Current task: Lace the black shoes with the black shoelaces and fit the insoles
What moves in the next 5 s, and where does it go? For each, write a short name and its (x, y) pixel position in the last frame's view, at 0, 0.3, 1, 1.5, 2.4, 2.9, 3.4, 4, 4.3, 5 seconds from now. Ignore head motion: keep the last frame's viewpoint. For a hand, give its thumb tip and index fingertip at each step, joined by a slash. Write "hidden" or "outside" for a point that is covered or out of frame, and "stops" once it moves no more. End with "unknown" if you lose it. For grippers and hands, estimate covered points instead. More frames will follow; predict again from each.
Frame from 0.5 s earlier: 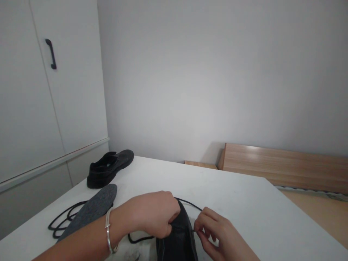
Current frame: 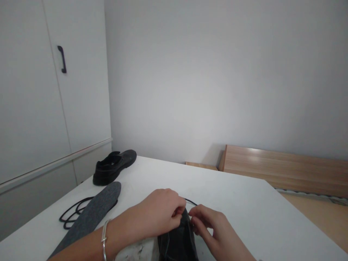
black leather shoe: (178, 241) (169, 246) (169, 259) (169, 259) (169, 259) outside (178, 256) (177, 237) stops
black shoelace: (190, 201) (185, 201) (172, 207) (156, 202) (176, 182) (176, 200) hidden (185, 161) (173, 209) (188, 219)
left hand: (176, 215)/(177, 221) (173, 212)/(178, 218) (172, 203)/(173, 206) (162, 188)/(167, 188) (171, 180)/(172, 179) (176, 208)/(179, 223) (194, 240)/(190, 226) (190, 181)/(181, 177) (217, 139)/(200, 143) (112, 139)/(114, 143)
right hand: (193, 219)/(188, 226) (185, 230)/(180, 229) (171, 202)/(173, 205) (171, 203)/(171, 203) (177, 205)/(177, 205) (205, 150)/(210, 145) unknown

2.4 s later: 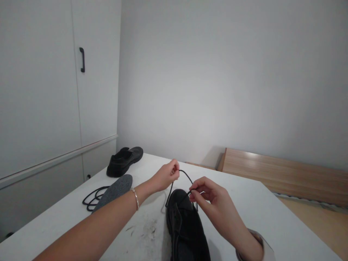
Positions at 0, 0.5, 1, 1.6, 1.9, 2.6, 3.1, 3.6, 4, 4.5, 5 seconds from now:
black leather shoe: (188, 228) (189, 235) (188, 235) (184, 222) (184, 222) (184, 222) (184, 222) (184, 222) (184, 222) (184, 215) (183, 214)
black shoelace: (186, 175) (205, 175) (197, 154) (210, 151) (205, 179) (199, 202) (196, 205) stops
left hand: (180, 173)/(181, 173) (188, 194)/(190, 206) (203, 219)/(199, 210) (208, 168)/(202, 164) (231, 138)/(220, 140) (137, 135)/(139, 138) (157, 162)/(157, 161) (172, 205)/(176, 208) (172, 206)/(175, 206) (170, 207)/(172, 211) (169, 207)/(173, 212)
right hand: (191, 190)/(191, 190) (225, 144)/(229, 140) (215, 95)/(215, 91) (233, 102)/(243, 97) (234, 111)/(243, 105) unknown

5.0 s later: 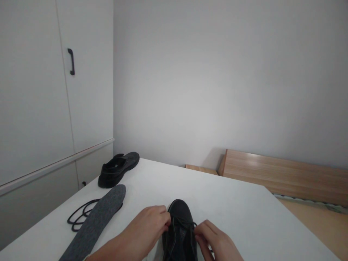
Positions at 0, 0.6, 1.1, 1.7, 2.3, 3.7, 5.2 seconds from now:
black leather shoe: (180, 232) (183, 238) (181, 246) (181, 245) (181, 245) (181, 245) (184, 239)
black shoelace: (193, 224) hidden hidden (197, 217) (201, 212) (195, 222) (190, 222)
left hand: (164, 227)/(168, 234) (174, 231)/(174, 236) (173, 226)/(174, 231) (191, 183)/(193, 187) (210, 173)/(214, 175) (153, 200)/(158, 204) (173, 244)/(180, 238)
right hand: (200, 236)/(192, 239) (198, 239)/(185, 237) (198, 233)/(184, 231) (200, 197)/(197, 204) (211, 180)/(214, 182) (234, 229)/(227, 218) (201, 246)/(184, 235)

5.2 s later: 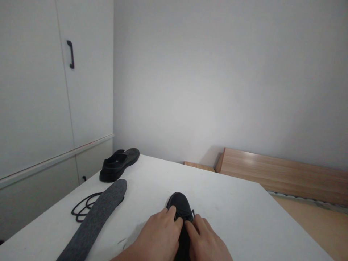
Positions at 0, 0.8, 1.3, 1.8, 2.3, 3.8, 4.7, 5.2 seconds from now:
black leather shoe: (183, 230) (182, 232) (182, 232) (182, 232) (182, 232) (185, 229) (187, 230) (188, 244)
black shoelace: (189, 215) (201, 210) (194, 211) (194, 212) (183, 220) (185, 219) (189, 221) (196, 220)
left hand: (173, 234)/(180, 229) (182, 177)/(184, 184) (201, 196)/(202, 197) (183, 186)/(185, 191) (154, 191)/(154, 196) (170, 239)/(178, 240) (177, 232)/(183, 229) (190, 199)/(191, 205)
right hand: (199, 237)/(183, 227) (219, 182)/(214, 184) (200, 192)/(195, 186) (213, 195)/(209, 202) (225, 218)/(222, 221) (201, 232)/(193, 237) (198, 235)/(187, 237) (199, 210)/(194, 214)

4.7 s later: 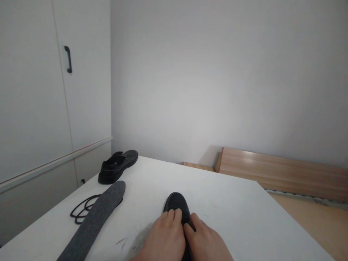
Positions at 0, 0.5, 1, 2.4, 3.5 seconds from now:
black leather shoe: (183, 226) (180, 235) (180, 235) (180, 235) (185, 234)
black shoelace: (186, 218) (191, 216) (188, 218) (195, 223) (191, 235)
left hand: (174, 229)/(181, 226) (185, 196)/(186, 202) (197, 224)/(195, 229) (193, 224)/(192, 219) (179, 233)/(185, 232)
right hand: (195, 232)/(185, 234) (194, 207)/(190, 210) (191, 207)/(188, 209) (202, 224)/(200, 228) (200, 237)/(194, 235)

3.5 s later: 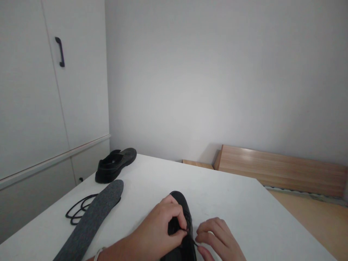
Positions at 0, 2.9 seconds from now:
left hand: (178, 234)/(184, 234) (116, 164)/(114, 164)

